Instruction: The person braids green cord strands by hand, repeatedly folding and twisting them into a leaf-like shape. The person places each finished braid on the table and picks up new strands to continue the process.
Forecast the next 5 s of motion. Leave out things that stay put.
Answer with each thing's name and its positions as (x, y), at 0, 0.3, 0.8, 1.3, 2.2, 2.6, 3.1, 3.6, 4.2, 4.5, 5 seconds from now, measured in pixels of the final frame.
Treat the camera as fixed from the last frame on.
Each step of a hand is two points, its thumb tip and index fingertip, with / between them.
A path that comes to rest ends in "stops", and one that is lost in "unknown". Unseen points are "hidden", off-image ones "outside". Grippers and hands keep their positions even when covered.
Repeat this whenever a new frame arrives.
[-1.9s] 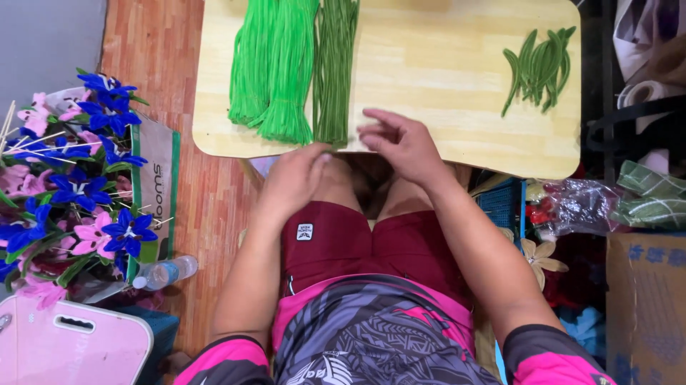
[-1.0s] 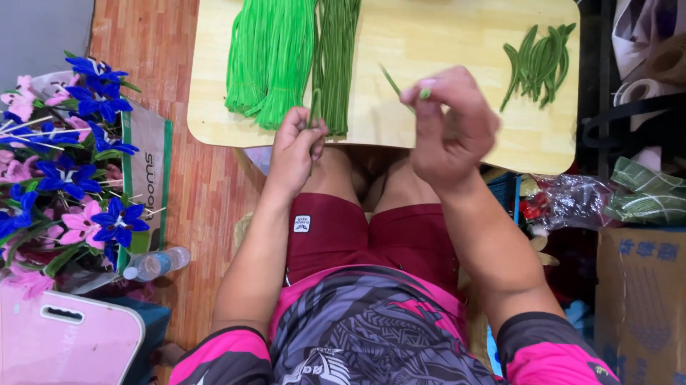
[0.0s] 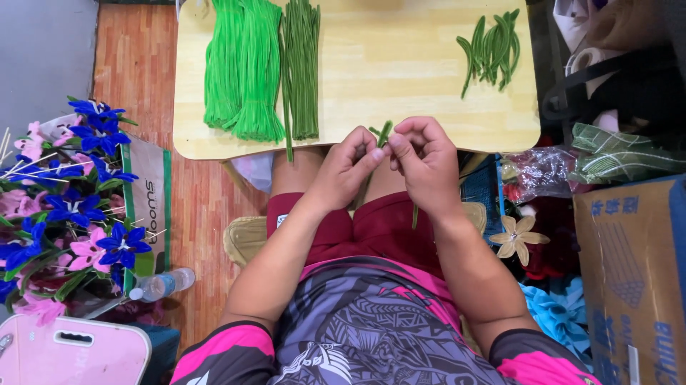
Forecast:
dark green pipe cleaner: (407, 171) (383, 157) (351, 145) (407, 185) (408, 183) (439, 156) (447, 149) (436, 151) (437, 146) (435, 144) (420, 155)
folded dark green pipe cleaner: (383, 137) (356, 138) (319, 129) hidden hidden hidden hidden hidden hidden hidden hidden
left hand: (381, 150)/(375, 155) (364, 143)/(374, 134) (323, 133)/(340, 111) (362, 153)/(364, 168) (403, 178)/(397, 194) (396, 174)/(402, 168) (401, 172)/(403, 171) (382, 174)/(388, 176) (400, 172)/(391, 166) (390, 168)/(387, 171) (376, 180)/(376, 181)
right hand: (394, 134)/(395, 131) (386, 164)/(390, 151) (387, 170)/(392, 154) (471, 143)/(454, 141) (428, 135)/(419, 123) (500, 123)/(490, 108) (515, 116)/(505, 100) (497, 117)/(487, 105) (507, 114)/(491, 107) (495, 117)/(483, 112) (374, 172)/(363, 161)

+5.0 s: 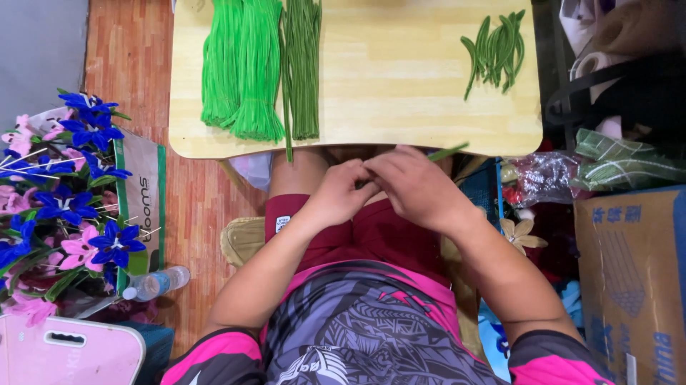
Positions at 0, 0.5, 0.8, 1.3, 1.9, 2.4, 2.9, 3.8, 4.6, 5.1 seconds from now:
dark green pipe cleaner: (423, 160) (414, 193) (408, 200) (397, 190) (380, 182) (376, 165) (381, 170) (376, 174) (385, 179) (382, 166)
folded dark green pipe cleaner: hidden (342, 226) (372, 213) (367, 206) (341, 219) (347, 211) (366, 216) (389, 227) (395, 189) (382, 171)
left hand: (378, 185)/(378, 185) (371, 211)/(380, 211) (371, 214)/(380, 211) (371, 195)/(381, 194) (373, 183)/(375, 180) (374, 168)/(378, 171) (370, 178)/(379, 172) (372, 182)/(380, 177) (372, 167)/(371, 170) (373, 156)/(375, 152)
right hand: (376, 177)/(366, 165) (386, 204)/(385, 203) (391, 204)/(391, 209) (390, 188)/(388, 193) (384, 182)/(382, 187) (381, 171)/(381, 171) (389, 172)/(390, 171) (384, 181)/(384, 181) (381, 150)/(383, 162) (384, 158)/(381, 155)

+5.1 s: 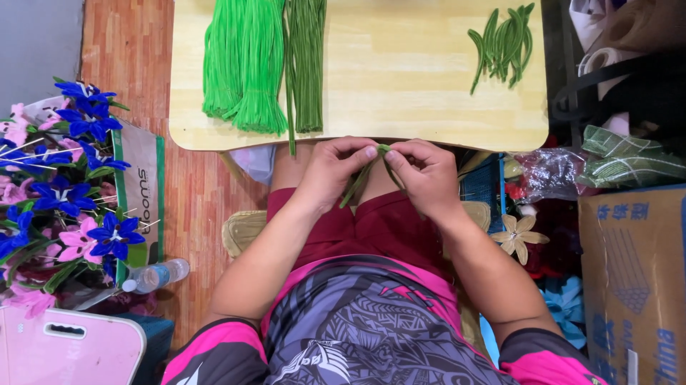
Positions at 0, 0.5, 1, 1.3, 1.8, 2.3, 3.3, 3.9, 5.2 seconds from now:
dark green pipe cleaner: (386, 160) (380, 177) (379, 186) (380, 184) (378, 180) (398, 188) (387, 173) (373, 159) (370, 142)
folded dark green pipe cleaner: (386, 166) (380, 180) (379, 190) (380, 186) (378, 183) (398, 188) (387, 173) (373, 159) (370, 142)
left hand: (377, 150)/(380, 146) (379, 154)/(377, 148) (372, 155)/(375, 156) (375, 148)/(377, 149) (370, 150)/(370, 146) (375, 162)/(377, 153) (360, 144)/(359, 145) (342, 130)/(323, 131) (366, 183)/(398, 142)
right hand: (388, 152)/(386, 149) (380, 157)/(378, 155) (383, 164)/(378, 165) (378, 161)/(376, 155) (382, 162)/(381, 154) (384, 173)/(376, 170) (397, 174)/(390, 177) (403, 181)/(395, 179) (395, 159)/(401, 150)

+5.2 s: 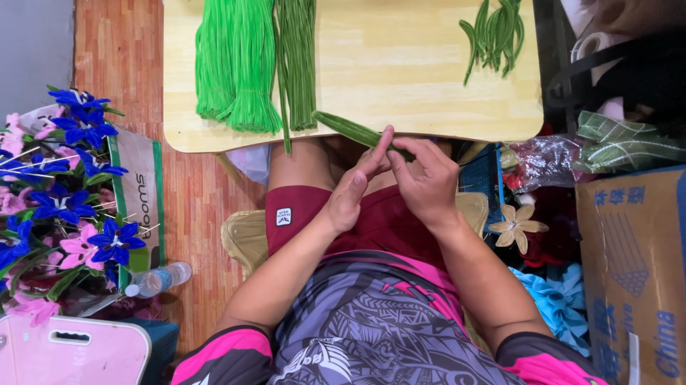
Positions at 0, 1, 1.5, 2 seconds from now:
dark green pipe cleaner: (362, 134) (377, 170) (378, 159) (395, 158)
folded dark green pipe cleaner: (362, 134) (373, 151) (378, 159) (395, 158)
left hand: (360, 174)/(391, 133) (372, 168)/(375, 172) (370, 160)/(372, 162) (384, 161)/(386, 163)
right hand: (389, 151)/(394, 141) (373, 169)/(379, 165) (389, 158)/(390, 155) (390, 145)/(385, 144)

